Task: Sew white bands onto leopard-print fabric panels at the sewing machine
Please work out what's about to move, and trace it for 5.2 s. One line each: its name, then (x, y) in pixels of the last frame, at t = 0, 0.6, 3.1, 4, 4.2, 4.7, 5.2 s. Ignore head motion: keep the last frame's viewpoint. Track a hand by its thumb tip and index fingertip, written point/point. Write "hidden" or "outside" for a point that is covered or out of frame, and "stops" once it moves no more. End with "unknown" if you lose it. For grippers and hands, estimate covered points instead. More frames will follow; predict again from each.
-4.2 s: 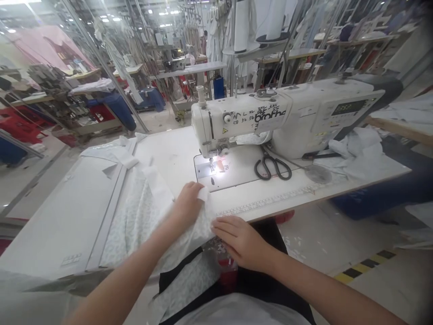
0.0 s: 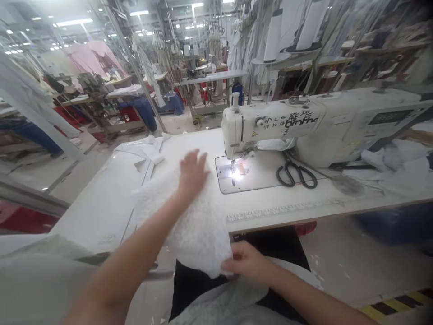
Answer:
leopard-print fabric panel with white band: (189, 221) (210, 212) (209, 213) (209, 212) (209, 211) (209, 210) (207, 204)
left hand: (205, 169)/(202, 159) (235, 184)/(234, 173) (229, 175)/(228, 179) (236, 184)/(237, 175) (234, 181)/(235, 172) (235, 186)/(237, 177) (233, 180)/(234, 171)
right hand: (222, 270)/(225, 272) (248, 250)/(244, 253) unknown

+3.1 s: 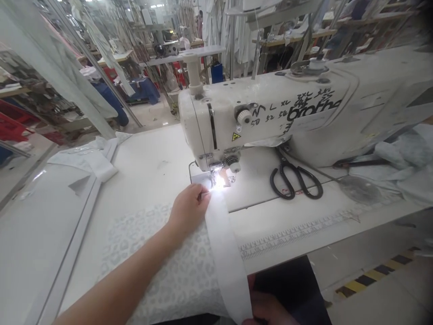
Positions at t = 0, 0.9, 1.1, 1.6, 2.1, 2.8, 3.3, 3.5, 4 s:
leopard-print fabric panel with white band: (179, 266) (182, 256) (182, 254) (182, 253) (177, 247) (183, 238) (182, 240) (179, 237) (165, 233)
left hand: (208, 195)/(207, 201) (218, 208)/(219, 192) (215, 204)/(216, 188) (217, 212)/(219, 195) (214, 201)/(215, 186) (175, 211)/(170, 194) (175, 206)/(172, 190) (180, 211)/(178, 196) (218, 254)/(222, 229)

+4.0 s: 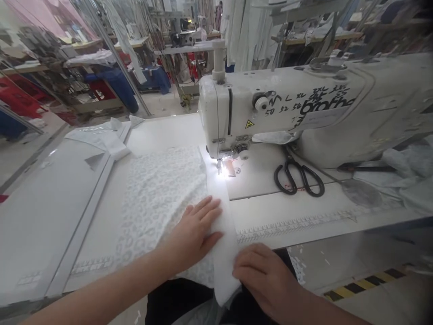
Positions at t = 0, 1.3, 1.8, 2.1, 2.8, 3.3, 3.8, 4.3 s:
leopard-print fabric panel with white band: (173, 208) (183, 199) (186, 199) (186, 199) (184, 201) (175, 187) (178, 175) (174, 159)
left hand: (219, 232)/(223, 212) (220, 280)/(240, 268) (231, 293)/(245, 286) (231, 293)/(246, 286) (236, 281)/(239, 283) (216, 220)/(218, 201) (218, 204)/(223, 195) (212, 183)/(218, 173)
right hand: (244, 274)/(235, 286) (244, 276)/(241, 283) (250, 290)/(248, 304) (250, 290)/(248, 305) (252, 289)/(244, 292) (242, 255)/(237, 264) (230, 203)/(228, 214) (223, 179)/(221, 186)

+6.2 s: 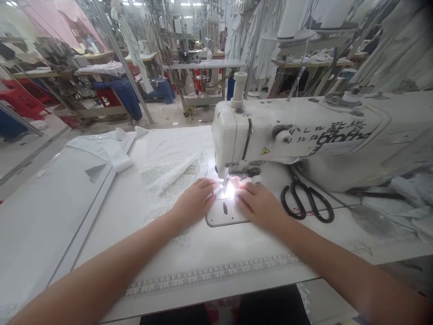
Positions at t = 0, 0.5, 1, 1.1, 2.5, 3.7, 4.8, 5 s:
black scissors: (304, 196) (304, 196) (304, 196) (304, 196) (304, 196) (304, 196) (320, 206) (332, 238)
leopard-print fabric panel with white band: (175, 173) (150, 195) (113, 227) (121, 225) (151, 197) (143, 196) (105, 201) (96, 202)
right hand: (239, 198)/(236, 198) (220, 228)/(209, 220) outside/(161, 274) outside/(183, 269) (236, 218)/(229, 198) (239, 231)/(231, 205) (320, 212)/(336, 221) (315, 241)/(324, 243)

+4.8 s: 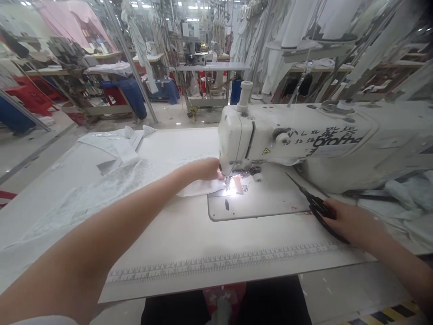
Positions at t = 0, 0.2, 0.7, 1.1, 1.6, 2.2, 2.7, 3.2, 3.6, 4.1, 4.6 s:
black scissors: (317, 204) (325, 232) (243, 266) (280, 291) (248, 269) (271, 274) (268, 281) (304, 202) (317, 206) stops
leopard-print fabric panel with white band: (121, 191) (113, 191) (112, 233) (109, 254) (123, 250) (121, 258) (123, 263) (131, 245) (124, 259) (121, 263) (106, 304)
right hand: (317, 211)/(331, 219) (311, 235)/(319, 238) (242, 303)/(246, 273) (265, 310)/(290, 324) (250, 292)/(252, 278) outside/(284, 291) (272, 318)/(304, 324) (308, 225)/(307, 212) (227, 302)/(229, 293) outside outside

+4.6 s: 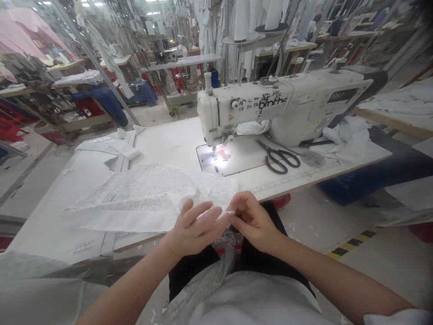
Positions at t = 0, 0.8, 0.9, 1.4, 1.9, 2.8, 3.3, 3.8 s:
leopard-print fabric panel with white band: (152, 199) (176, 267) (173, 299) (198, 303) (193, 303) (213, 310) (208, 284) (176, 285)
left hand: (215, 217)/(229, 220) outside outside (197, 267)/(195, 254) (194, 257)/(191, 248) (218, 270)/(214, 260) (208, 246)/(206, 240) (146, 274)/(141, 261)
right hand: (230, 217)/(232, 209) outside unknown

